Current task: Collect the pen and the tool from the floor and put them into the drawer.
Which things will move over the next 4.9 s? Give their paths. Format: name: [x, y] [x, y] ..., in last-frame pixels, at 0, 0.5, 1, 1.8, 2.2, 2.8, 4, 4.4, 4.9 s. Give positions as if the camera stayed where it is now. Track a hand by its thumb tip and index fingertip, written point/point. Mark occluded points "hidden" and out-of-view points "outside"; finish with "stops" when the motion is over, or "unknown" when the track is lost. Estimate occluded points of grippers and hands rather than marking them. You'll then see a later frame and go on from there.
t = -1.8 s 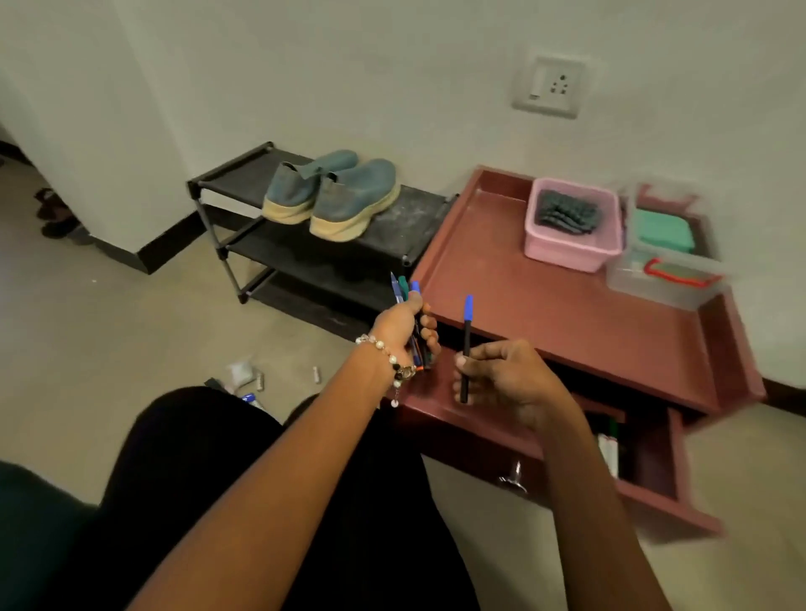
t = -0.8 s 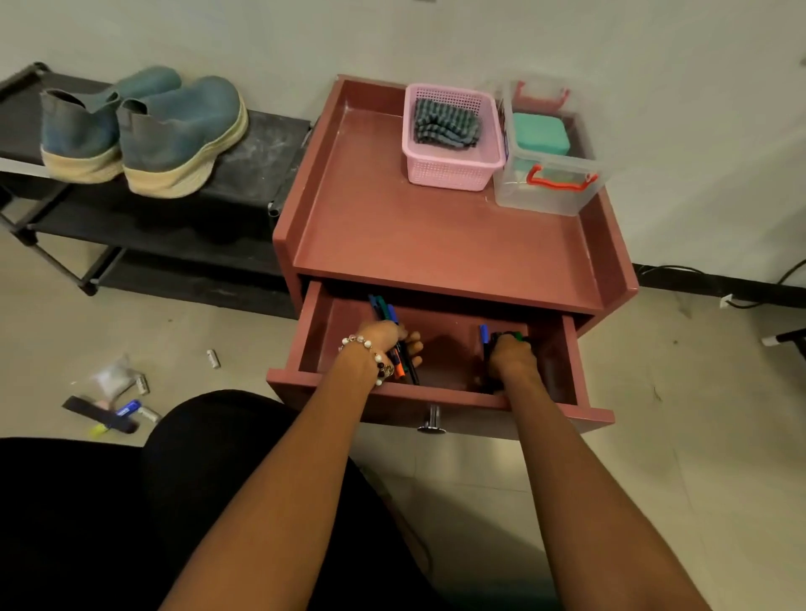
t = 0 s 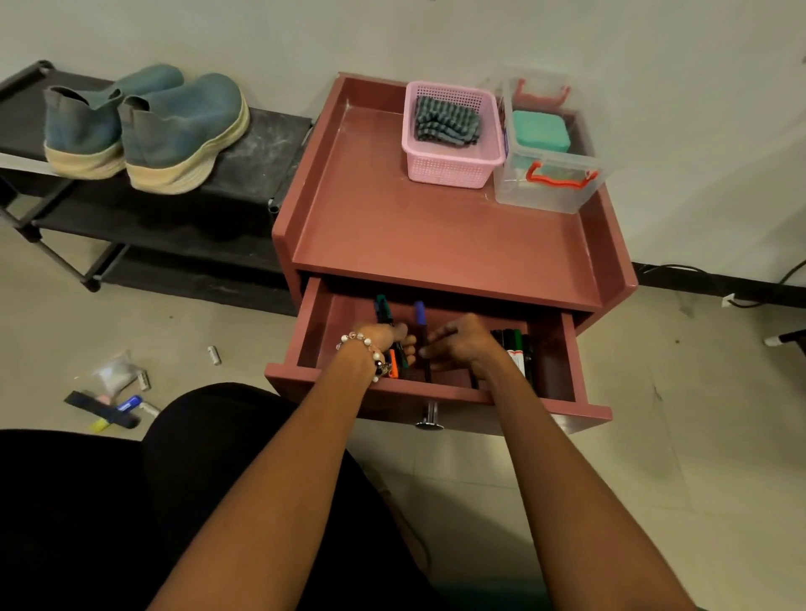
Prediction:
black pen with blue cap: [423, 340] [485, 353] hidden hidden hidden hidden hidden hidden [445, 356]
pen with green cap: [389, 330] [379, 326] [414, 333] [475, 351] hidden hidden hidden hidden [439, 357]
black and orange pen: [390, 353] [386, 352] [395, 344] [393, 345] [417, 343] [470, 365] hidden hidden [437, 365]
slim blue pen: hidden hidden [396, 321] [390, 325] [394, 327] [398, 332] [445, 351] [458, 364] [421, 349]
left hand: [408, 332]/[409, 340] [400, 329]/[390, 334] [417, 325]/[410, 330] [402, 327]/[406, 335] [410, 329]/[408, 334] [410, 331]/[406, 331] [394, 310]/[402, 307] [387, 311]/[395, 308] [87, 205]/[96, 204]
right hand: [425, 360]/[430, 349] [494, 346]/[492, 342] [412, 341]/[416, 337] [474, 343]/[489, 337] [409, 356]/[414, 348] [438, 343]/[449, 347] [446, 362]/[435, 357] [447, 348]/[441, 343] [192, 277]/[190, 285]

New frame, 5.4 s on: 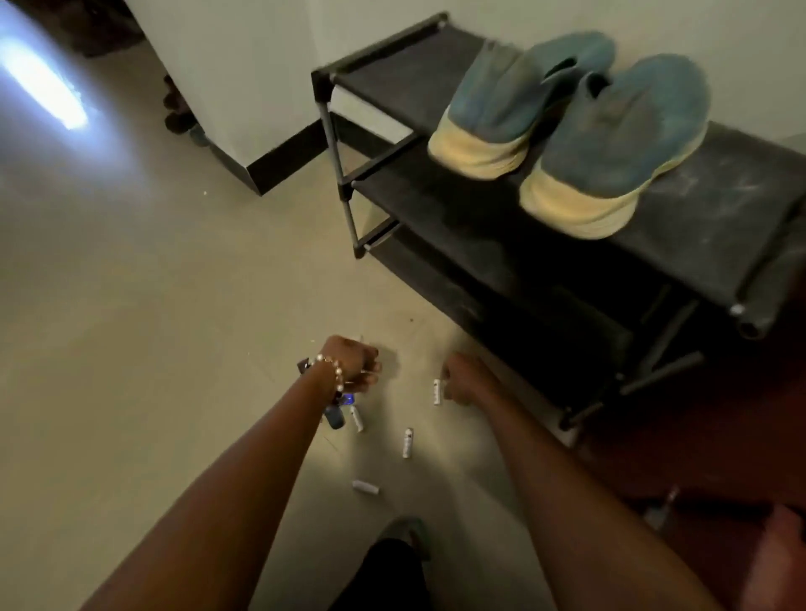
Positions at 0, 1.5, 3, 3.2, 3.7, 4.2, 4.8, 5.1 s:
white battery: [356, 418] [356, 418] [321, 449] hidden hidden hidden hidden hidden
white battery: [407, 442] [336, 434] hidden hidden hidden hidden hidden hidden
white battery: [365, 486] [365, 486] [365, 486] [359, 488] [397, 351] outside outside outside
left hand: [367, 358]/[376, 364] [321, 406]/[333, 414] [322, 417]/[323, 429] [311, 418]/[312, 440] [359, 363]/[354, 369] [683, 302]/[666, 362] outside outside
right hand: [446, 386]/[450, 376] [360, 391]/[354, 375] [337, 437]/[348, 427] [354, 498]/[353, 474] [386, 337]/[379, 340] [801, 484]/[778, 420] outside outside

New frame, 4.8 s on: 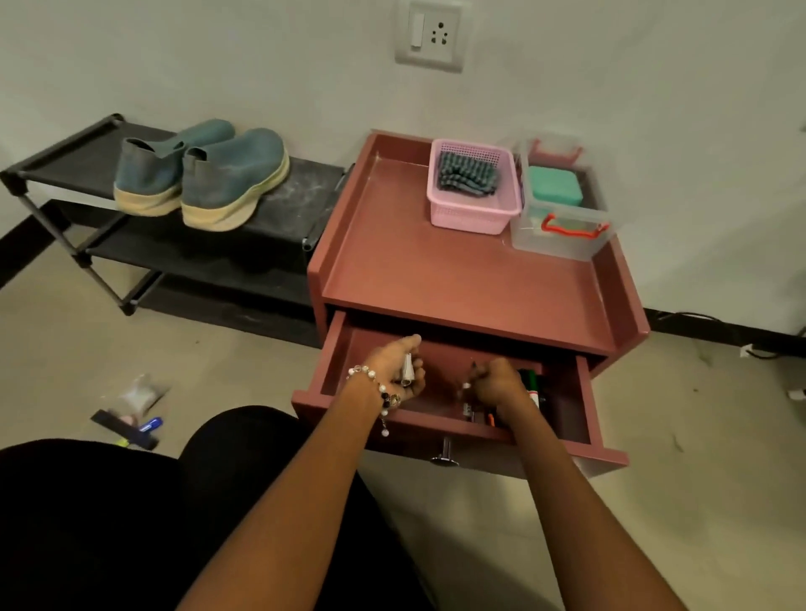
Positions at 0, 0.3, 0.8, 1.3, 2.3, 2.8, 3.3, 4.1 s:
left hand: [423, 342]/[419, 356] [407, 362]/[411, 358] [433, 376]/[429, 376] [420, 378]/[414, 375] [411, 353]/[416, 366] [412, 368]/[430, 366] [416, 369]/[410, 371] [401, 352]/[403, 355]
right hand: [466, 378]/[465, 382] [468, 398]/[469, 384] [419, 381]/[418, 371] [453, 393]/[454, 387] [458, 379]/[458, 380] [413, 367]/[415, 358] [452, 404]/[452, 398] [442, 400]/[443, 388]

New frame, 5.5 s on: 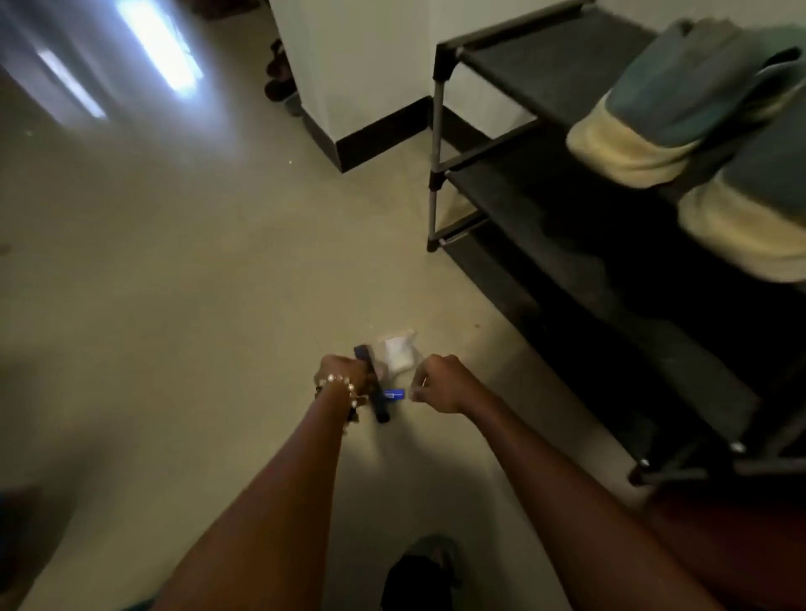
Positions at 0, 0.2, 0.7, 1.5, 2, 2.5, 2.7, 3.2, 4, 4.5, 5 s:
black strap: [373, 383] [373, 383] [344, 394] [321, 411] [346, 414] [344, 407] [364, 375] [610, 265] outside outside outside
blue and yellow glue stick: [387, 394] [387, 394] [387, 394] [328, 417] [344, 422] [345, 412] [365, 378] [608, 293] outside outside outside
small round pink container: [378, 374] [378, 374] [378, 374] [375, 387] [373, 396] [361, 389] [381, 356] [668, 256] outside outside outside
small white plastic packet: [398, 354] [398, 354] [398, 354] [398, 354] [398, 354] [409, 370] [447, 339] outside outside outside outside
left hand: [369, 367]/[370, 377] [341, 395]/[350, 400] [348, 380]/[353, 391] [334, 398]/[335, 395] [366, 390]/[361, 409] [359, 390]/[358, 400] [382, 356]/[382, 365] [703, 252]/[687, 284] outside outside outside
right hand: [410, 392]/[418, 390] [384, 398]/[394, 389] [362, 428]/[375, 429] [374, 383]/[360, 365] [363, 409]/[366, 386] [414, 385]/[406, 379] [442, 340]/[445, 321] outside outside outside outside

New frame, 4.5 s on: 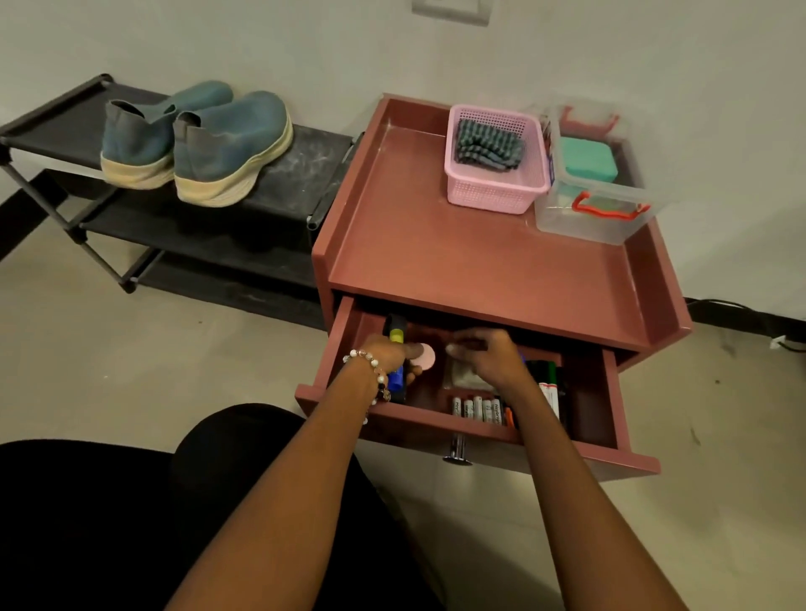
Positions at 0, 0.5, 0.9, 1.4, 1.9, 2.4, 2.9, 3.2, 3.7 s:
red cabinet drawer: [474, 392] [474, 392] [474, 392] [474, 392] [474, 392] [474, 392] [474, 392] [465, 375] [462, 342]
black strap: [397, 359] [391, 355] [396, 363] [396, 364] [407, 360] [417, 369] [425, 375] [425, 375] hidden
blue and yellow glue stick: [395, 360] [390, 364] [398, 363] [436, 384] [440, 393] [440, 393] [440, 393] [440, 393] hidden
small round pink container: [423, 357] [442, 363] [442, 357] [445, 357] [445, 357] [445, 357] [445, 357] [445, 357] hidden
left hand: [422, 351]/[414, 357] [404, 329]/[398, 346] [399, 337]/[406, 346] [401, 351]/[393, 350] [410, 351]/[404, 344] [391, 338]/[395, 340] [431, 345]/[424, 321] [436, 439]/[445, 316] [425, 351]/[445, 276]
right hand: [449, 349]/[453, 338] [443, 369]/[444, 352] [434, 340]/[438, 333] [436, 384]/[439, 361] [411, 361]/[418, 353] [417, 351]/[417, 348] [469, 378]/[484, 374] [500, 450]/[542, 319] [504, 340]/[521, 285]

